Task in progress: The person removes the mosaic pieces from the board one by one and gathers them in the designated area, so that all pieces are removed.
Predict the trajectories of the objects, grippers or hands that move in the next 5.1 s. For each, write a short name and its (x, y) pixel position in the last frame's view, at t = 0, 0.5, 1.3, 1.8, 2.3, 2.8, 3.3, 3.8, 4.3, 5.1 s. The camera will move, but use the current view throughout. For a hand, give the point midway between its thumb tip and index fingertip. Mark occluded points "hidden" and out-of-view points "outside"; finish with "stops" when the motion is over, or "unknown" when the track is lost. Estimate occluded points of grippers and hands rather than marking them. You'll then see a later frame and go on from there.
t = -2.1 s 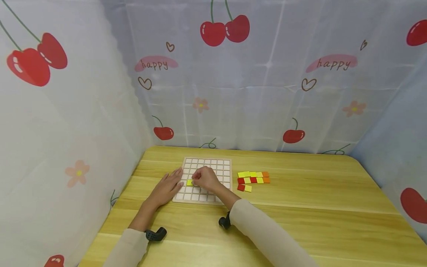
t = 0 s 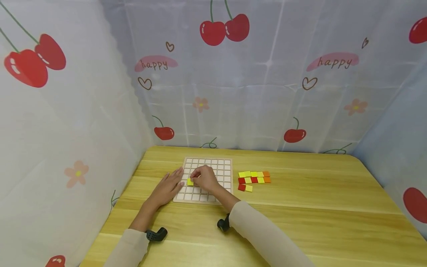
yellow square mosaic tile: (190, 182) (192, 181) (199, 186) (203, 189) (206, 192) (210, 190) (216, 187) (223, 183) (231, 180) (242, 179)
right hand: (193, 179) (195, 179) (202, 183) (205, 187) (208, 189) (212, 187) (219, 184) (226, 180) (233, 177) (245, 176)

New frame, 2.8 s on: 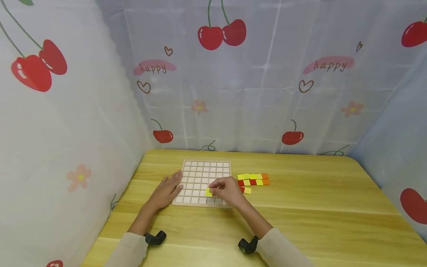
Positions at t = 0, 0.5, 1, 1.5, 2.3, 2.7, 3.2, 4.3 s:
yellow square mosaic tile: (209, 192) (215, 189) (222, 185) (230, 182) (240, 181) (246, 182) (250, 186) (255, 189)
right hand: (211, 189) (218, 186) (225, 182) (232, 179) (244, 178) (249, 180) (254, 183) (259, 186)

